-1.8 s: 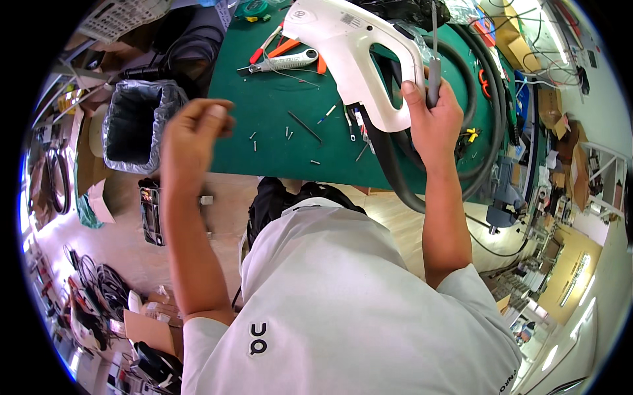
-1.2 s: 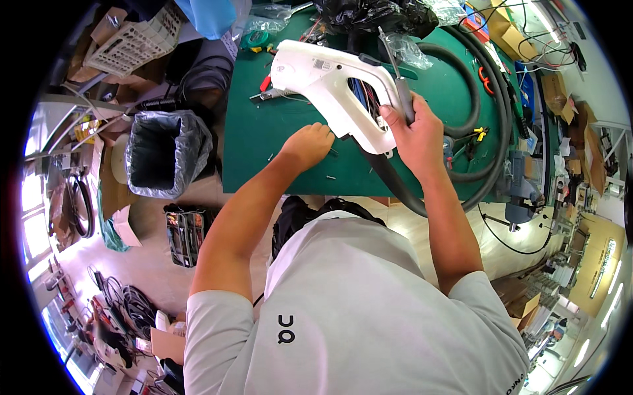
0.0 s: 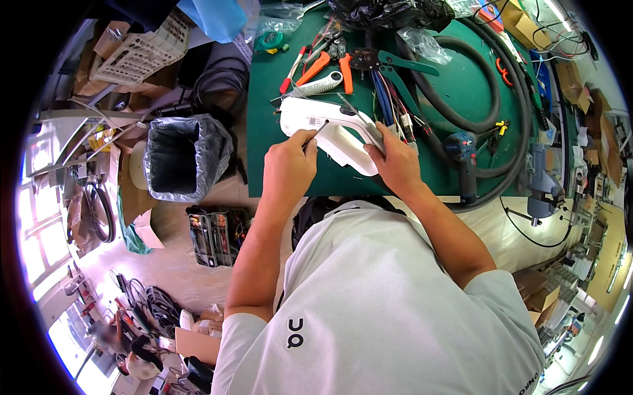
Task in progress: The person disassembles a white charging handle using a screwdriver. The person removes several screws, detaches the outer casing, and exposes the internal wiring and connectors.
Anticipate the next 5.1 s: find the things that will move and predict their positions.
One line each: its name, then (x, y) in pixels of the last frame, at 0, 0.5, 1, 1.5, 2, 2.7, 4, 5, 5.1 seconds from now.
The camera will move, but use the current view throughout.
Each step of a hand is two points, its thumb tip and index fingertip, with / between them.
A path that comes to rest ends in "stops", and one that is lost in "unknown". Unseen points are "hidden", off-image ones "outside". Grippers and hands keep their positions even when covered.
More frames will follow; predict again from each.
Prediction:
white charging handle with black cable: (324, 127) (328, 126) (332, 124) (335, 124) (338, 121) (339, 120) (337, 112) stops
gray-handled screwdriver: (367, 123) (370, 126) (372, 126) (387, 127) (407, 180) (396, 160) (413, 138) stops
thin dark metal rod: (318, 131) (324, 125) (328, 120) (336, 117) (341, 108) (343, 104) stops
left hand: (311, 141)/(312, 134) (315, 138)/(319, 130) (320, 131)/(325, 124) (320, 127)/(329, 119) (314, 120)/(323, 118) stops
right hand: (366, 147)/(377, 123) (370, 143)/(376, 125) (374, 142)/(379, 123) (385, 143)/(388, 127) (410, 194)/(410, 182) (398, 171)/(398, 156) (422, 150)/(412, 130) (422, 152)/(414, 137) (423, 153)/(416, 137)

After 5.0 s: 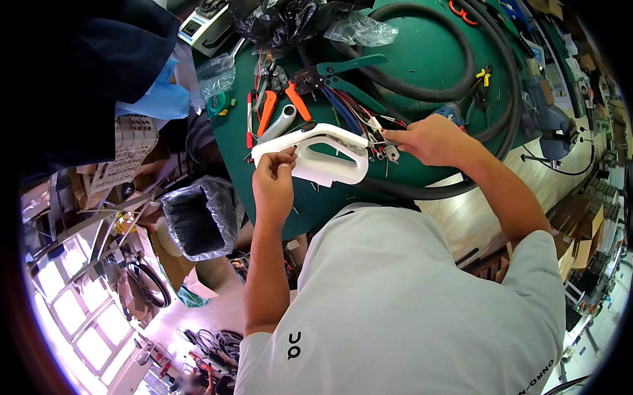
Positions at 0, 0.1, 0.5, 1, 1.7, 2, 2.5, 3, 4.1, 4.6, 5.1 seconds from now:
gray-handled screwdriver: (388, 142) (390, 143) (386, 153) (384, 156) (374, 144) (375, 143) (375, 140) (375, 142) (375, 134) (383, 153) (347, 113)
right hand: (403, 149)/(390, 136) (404, 150)/(391, 136) (397, 164)/(387, 144) (393, 168)/(384, 148) (387, 154)/(374, 137) (388, 151)/(373, 136) (388, 149)/(372, 133) (385, 151)/(373, 137) (390, 141)/(371, 126) (394, 163)/(388, 149) (348, 125)/(354, 115)

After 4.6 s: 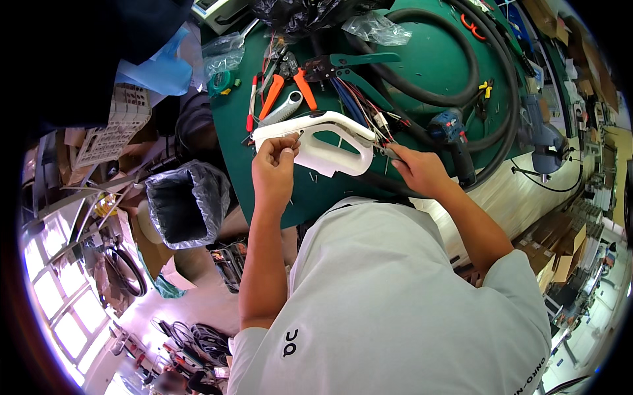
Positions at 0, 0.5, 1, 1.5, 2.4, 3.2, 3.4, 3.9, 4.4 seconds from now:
white charging handle with black cable: (309, 141) (307, 141) (310, 139) (309, 138) (305, 141) (309, 145) (308, 147) (308, 143) (324, 127)
gray-handled screwdriver: (385, 151) (356, 107) (334, 105) (335, 107) (332, 114) (334, 112) (339, 115) (367, 122) (422, 95)
thin dark metal rod: (299, 136) (303, 135) (307, 134) (307, 138) hidden hidden hidden (254, 173) hidden
left hand: (288, 147)/(293, 141) (298, 149)/(299, 143) (304, 152)/(310, 144) (304, 153)/(310, 147) (306, 164)/(316, 159) (289, 175)/(292, 171) (263, 182)/(259, 177) (291, 182)/(290, 174) (309, 150)/(292, 132)
right hand: (394, 162)/(390, 147) (355, 119)/(362, 110) (332, 116)/(337, 116) (333, 119)/(337, 116) (331, 127)/(331, 119) (333, 128)/(335, 118) (331, 136)/(336, 123) (346, 137)/(351, 111) (384, 115)/(388, 86)

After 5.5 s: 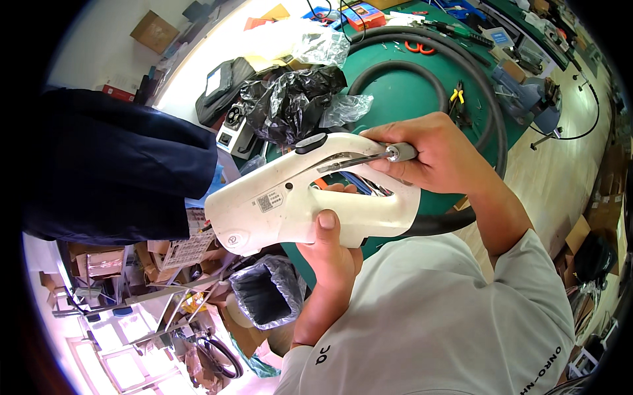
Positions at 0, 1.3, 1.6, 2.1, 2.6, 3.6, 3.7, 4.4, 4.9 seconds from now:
white charging handle with black cable: (302, 200) (338, 185) (346, 173) (361, 154) (352, 160) (322, 170) (314, 169) (298, 251) (311, 257)
gray-handled screwdriver: (386, 154) (409, 133) (405, 135) (394, 121) (399, 118) (399, 146) (405, 141) (419, 218) (377, 278)
left hand: (322, 211)/(324, 182) (309, 221)/(325, 196) (309, 220)/(329, 192) (299, 207)/(315, 188) (290, 217)/(312, 189) (301, 223)/(310, 190) (298, 231)/(309, 186) (272, 293)/(309, 208) (271, 270)/(314, 227)
right hand: (369, 166)/(365, 143) (396, 149)/(399, 167) (393, 156)/(393, 172) (384, 143)/(392, 165) (387, 138)/(397, 163) (386, 169)/(379, 163) (389, 166)/(379, 158) (411, 236)/(419, 210) (386, 294)/(381, 273)

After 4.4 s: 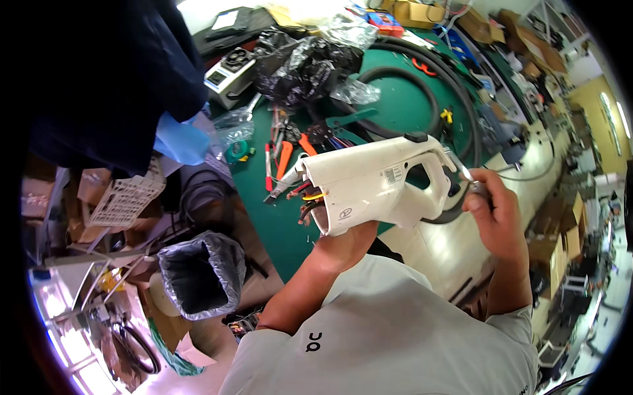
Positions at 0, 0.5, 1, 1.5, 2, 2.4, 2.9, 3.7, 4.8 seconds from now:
white charging handle with black cable: (376, 185) (347, 210) (312, 214) (311, 212) (314, 210) (313, 209) (313, 203) stops
gray-handled screwdriver: (471, 181) (431, 232) (352, 210) (341, 201) (321, 193) (315, 190) (318, 181) (335, 184) (345, 192)
left hand: (322, 242)/(358, 153) (273, 226)/(336, 183) (273, 225)/(300, 208) (293, 225)/(263, 215) (315, 217)/(289, 200) (290, 202)/(277, 190) (290, 200)/(274, 180) (289, 202)/(269, 179) (290, 205)/(274, 182)
right hand: (466, 194)/(466, 176) (441, 248)/(439, 226) (363, 218)/(359, 207) (358, 209)/(355, 201) (348, 200)/(348, 198) (346, 193)/(347, 192) (342, 172)/(343, 173) (348, 185)/(353, 186) (362, 204)/(360, 190)

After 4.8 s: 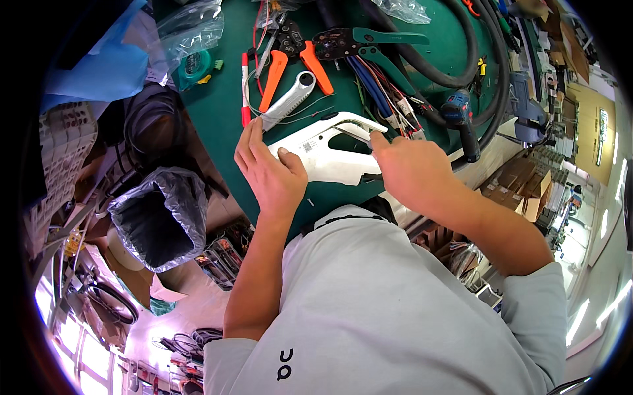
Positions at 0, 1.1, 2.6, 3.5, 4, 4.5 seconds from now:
white charging handle with black cable: (319, 152) (308, 164) (304, 164) (318, 162) stops
gray-handled screwdriver: (366, 141) (320, 166) (321, 157) (387, 120) (373, 127) (360, 139)
left hand: (281, 152)/(258, 119) (239, 171)/(250, 149) (247, 165)/(242, 157) (228, 169)/(247, 151) (223, 167)/(244, 149) (218, 171)/(238, 153)
right hand: (390, 165)/(388, 144) (352, 180)/(340, 161) (339, 170)/(342, 152) (370, 138)/(370, 128) (367, 153)/(375, 121) (361, 154)/(371, 127)

